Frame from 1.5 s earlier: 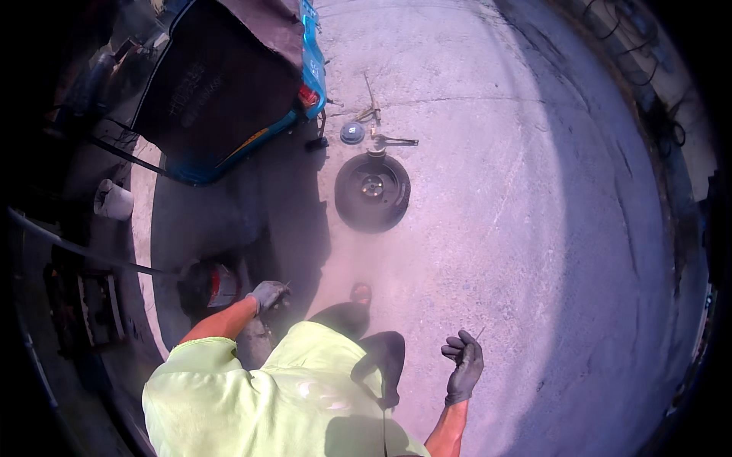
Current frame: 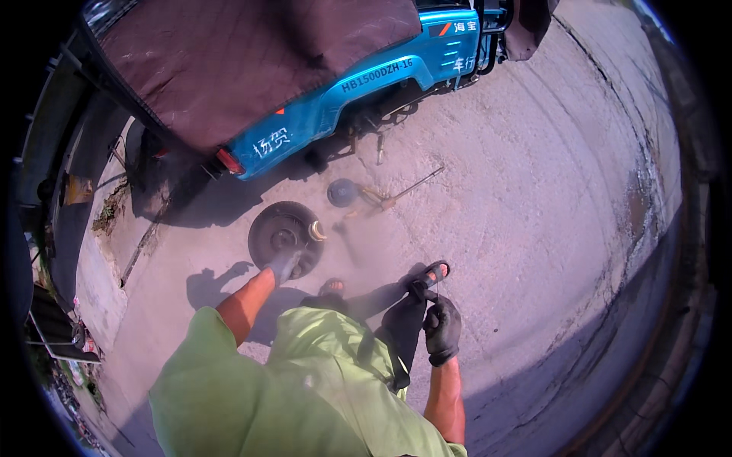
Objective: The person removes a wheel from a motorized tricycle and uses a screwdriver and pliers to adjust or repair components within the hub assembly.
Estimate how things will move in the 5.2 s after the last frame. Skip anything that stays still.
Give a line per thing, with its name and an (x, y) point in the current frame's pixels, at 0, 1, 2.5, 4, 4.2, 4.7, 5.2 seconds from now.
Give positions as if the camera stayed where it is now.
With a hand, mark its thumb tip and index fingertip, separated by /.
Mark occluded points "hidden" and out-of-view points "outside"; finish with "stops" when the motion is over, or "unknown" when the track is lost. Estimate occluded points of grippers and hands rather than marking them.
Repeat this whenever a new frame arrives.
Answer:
thin metal pin: (436, 294) (378, 125) hidden (372, 123) stops
small orange-handled screwdriver: hidden (373, 142) (357, 145) stops
left hand: (303, 253)/(311, 257) (372, 143)/(376, 142) (359, 144)/(360, 146) stops
right hand: (434, 308)/(429, 296) (385, 131)/(382, 138) (373, 128)/(368, 132) stops

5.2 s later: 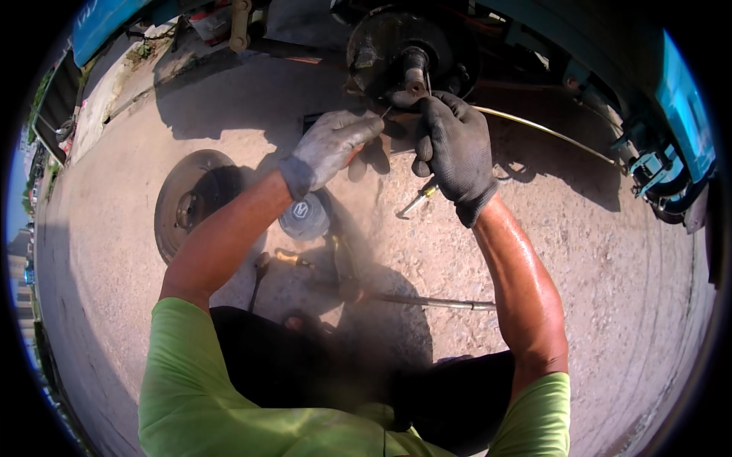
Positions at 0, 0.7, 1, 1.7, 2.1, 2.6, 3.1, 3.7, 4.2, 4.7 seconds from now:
thin metal pin: (429, 85) (429, 82) (448, 79) (463, 92) (460, 90) (464, 90) (461, 84) (447, 82) (430, 84) (430, 84)
small orange-handled screwdriver: (371, 129) (378, 128) (372, 133) (397, 130) hidden hidden hidden (419, 95) (372, 125) (357, 121)
left hand: (379, 124)/(382, 138) (390, 117)/(389, 151) (383, 119)/(392, 137) (417, 105)/(431, 115) (424, 117)/(425, 112) (431, 91)/(435, 114) (428, 93)/(436, 110) (429, 91)/(436, 106) (404, 107)/(411, 96) (368, 121)/(389, 106)
right hand: (428, 99)/(407, 113) (435, 90)/(418, 92) (449, 100)/(427, 100) (470, 107)/(445, 107) (462, 104)/(444, 104) (468, 102)/(450, 103) (467, 101)/(449, 102) (455, 103)/(450, 100) (438, 110)/(422, 114) (418, 103)/(405, 105)

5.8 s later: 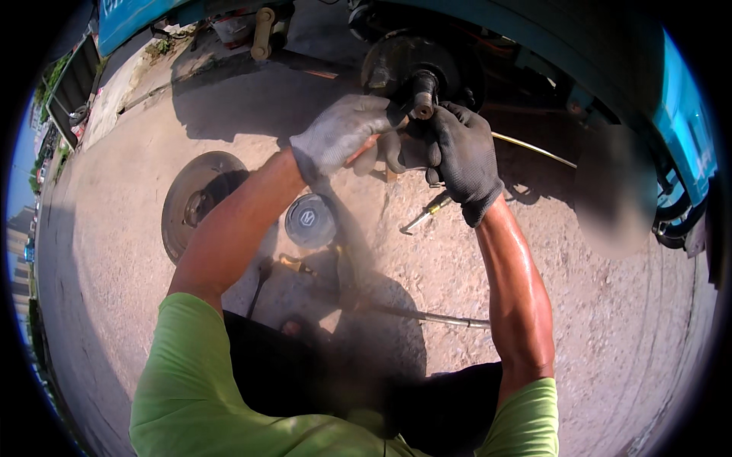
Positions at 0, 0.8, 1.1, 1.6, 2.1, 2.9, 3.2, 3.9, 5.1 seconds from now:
thin metal pin: (436, 101) (437, 102) (438, 102) hidden hidden hidden hidden hidden (445, 120)
small orange-handled screwdriver: (372, 141) (383, 138) (380, 143) (363, 149) (367, 152) (373, 149) (383, 152) (386, 156) (364, 156)
left hand: (396, 123)/(406, 127) (407, 119)/(410, 130) (403, 129)/(401, 136) (395, 138)/(400, 129) (392, 136)/(395, 128) (400, 134)/(404, 136) (394, 145)/(403, 138) (408, 134)/(403, 143) (388, 136)/(390, 131)
right hand: (434, 115)/(419, 126) (438, 116)/(421, 127) (441, 117)/(423, 128) (435, 111)/(416, 128) (438, 114)/(421, 136) (441, 114)/(431, 136) (438, 113)/(429, 133) (437, 116)/(424, 127) (451, 127)/(438, 116)

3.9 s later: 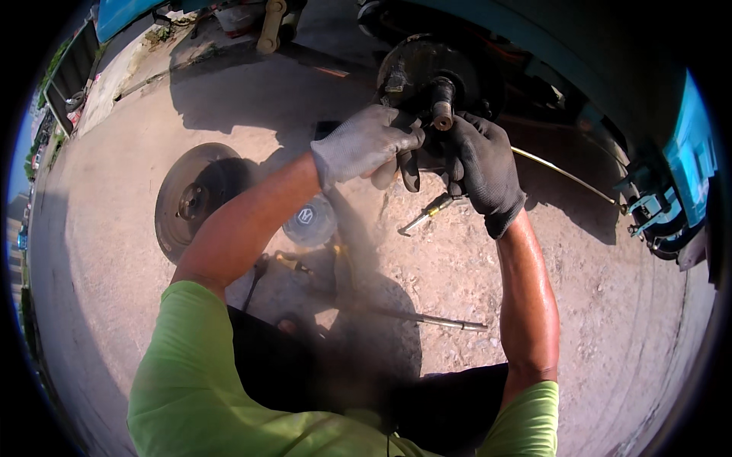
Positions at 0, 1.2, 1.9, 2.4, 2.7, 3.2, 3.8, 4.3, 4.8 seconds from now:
small orange-handled screwdriver: (389, 157) (367, 155) (371, 149) (392, 160) (404, 166) (437, 256) stops
left hand: (419, 140)/(413, 148) (398, 140)/(400, 135) (405, 139)/(421, 137) (437, 132)/(436, 156) (437, 127)/(433, 165) (451, 127)/(465, 131) (457, 128)/(468, 129) (465, 131)/(479, 142) (489, 131)/(502, 149)
right hand: (451, 124)/(436, 134) (464, 136)/(450, 123) (466, 136)/(452, 120) (468, 138)/(453, 121) (464, 136)/(450, 119) (463, 129)/(452, 116) (463, 130)/(447, 121) (469, 127)/(459, 113) (480, 151)/(473, 125)

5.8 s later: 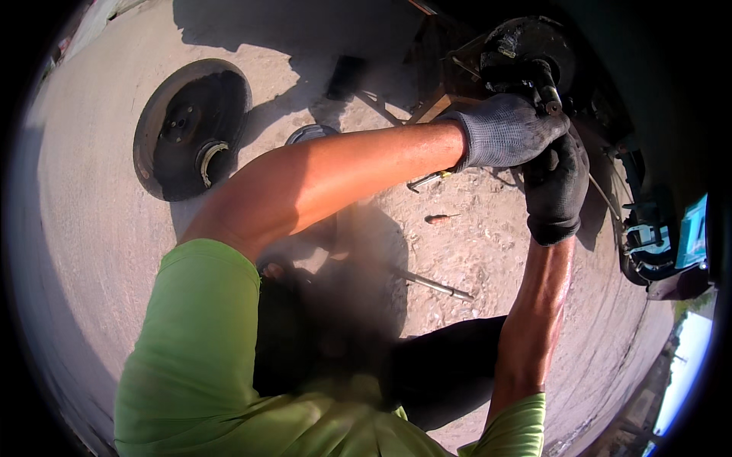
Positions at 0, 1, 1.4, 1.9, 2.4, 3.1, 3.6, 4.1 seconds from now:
thin metal pin: hidden hidden hidden hidden (559, 169) (546, 134) (503, 114) (409, 176)
left hand: (551, 137)/(553, 131) (547, 145)/(537, 127) (523, 141)/(537, 116) (507, 128)/(550, 112) (531, 124)/(525, 125) (517, 114)/(504, 124) (501, 134)/(507, 137) (405, 181)/(399, 179)
right hand: (531, 137)/(538, 114) (546, 119)/(529, 103) (550, 117)/(530, 101) (549, 112)/(530, 97) (562, 136)/(556, 123) (545, 137)/(513, 126) (490, 145)/(461, 140) (451, 198)/(450, 181)

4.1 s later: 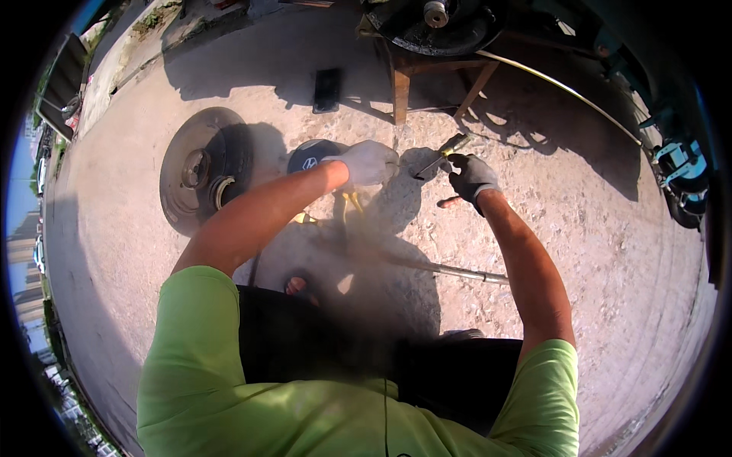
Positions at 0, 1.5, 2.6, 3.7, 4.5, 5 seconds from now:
thin metal pin: (400, 165) (416, 182) (416, 182) (416, 182) (416, 182) hidden
yellow-and-black-handled screwdriver: (441, 157) (416, 72) (392, 46) (407, 66) (430, 71) (436, 69)
left hand: (397, 170)/(394, 171) (375, 130)/(380, 124) (379, 53)/(387, 84) (393, 54)/(427, 78) (409, 58)/(440, 91) (434, 80)/(440, 78)
right hand: (455, 176)/(452, 159) (404, 84)/(389, 78) (397, 99)/(386, 106) (454, 44)/(453, 31) (451, 46)/(451, 30) (458, 41)/(459, 27)

